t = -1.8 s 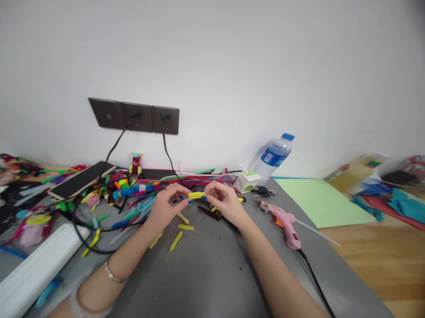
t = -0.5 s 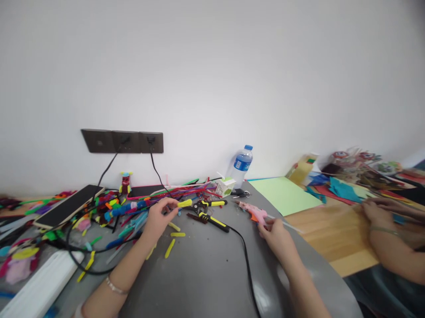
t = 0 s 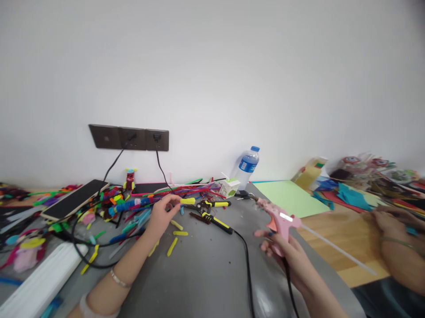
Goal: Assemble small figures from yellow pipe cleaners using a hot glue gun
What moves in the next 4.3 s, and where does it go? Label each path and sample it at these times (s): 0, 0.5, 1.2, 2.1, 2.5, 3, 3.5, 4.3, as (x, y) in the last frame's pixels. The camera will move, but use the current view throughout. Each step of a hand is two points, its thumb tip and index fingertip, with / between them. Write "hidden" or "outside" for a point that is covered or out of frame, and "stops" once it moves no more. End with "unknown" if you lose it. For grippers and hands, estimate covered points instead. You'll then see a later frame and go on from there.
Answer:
pink hot glue gun: (282, 221) (210, 186) (203, 199) (204, 199) (204, 197) (205, 195) (207, 194) (204, 197)
yellow pipe cleaner piece: (188, 201) (180, 194) stops
left hand: (179, 204)/(181, 202) (173, 199)/(172, 197) stops
right hand: (268, 228)/(264, 232) (207, 190)/(201, 195) (198, 204)/(196, 216) (198, 205)/(198, 218) (198, 203)/(201, 216) (200, 201)/(202, 214) (201, 200)/(205, 213) (198, 204)/(205, 219)

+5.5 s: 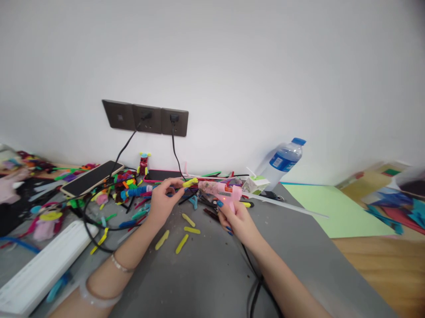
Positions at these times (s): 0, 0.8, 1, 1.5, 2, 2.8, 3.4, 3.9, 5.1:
pink hot glue gun: (225, 193) (229, 191) (230, 191) (251, 181) (325, 248) (312, 237) (301, 228) stops
yellow pipe cleaner piece: (191, 183) (190, 183) (189, 183) (189, 181) (193, 185) (193, 186) (191, 185) (197, 192) (203, 204)
yellow pipe cleaner piece: (192, 231) (192, 231) (192, 231) (192, 231) (192, 231) (192, 231) (186, 228) (214, 194) (207, 201)
left hand: (182, 188)/(182, 186) (182, 188)/(182, 186) (181, 187)/(182, 186) (180, 187)/(182, 185) (184, 189)/(185, 186) (185, 189)/(186, 187) (183, 188)/(184, 184) (190, 195)/(191, 191) (198, 201)/(199, 200)
right hand: (216, 200)/(227, 224) (218, 198)/(229, 219) (219, 197)/(230, 218) (247, 188)/(246, 201) (317, 247)/(316, 259) unknown

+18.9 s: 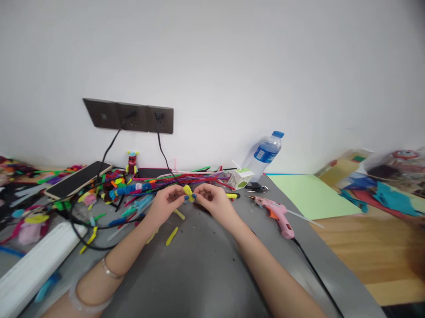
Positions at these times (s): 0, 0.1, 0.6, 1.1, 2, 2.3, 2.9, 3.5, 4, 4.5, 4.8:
yellow pipe cleaner piece: (188, 192) (188, 192) (188, 194) (190, 199) (190, 201) (190, 201) (189, 200) stops

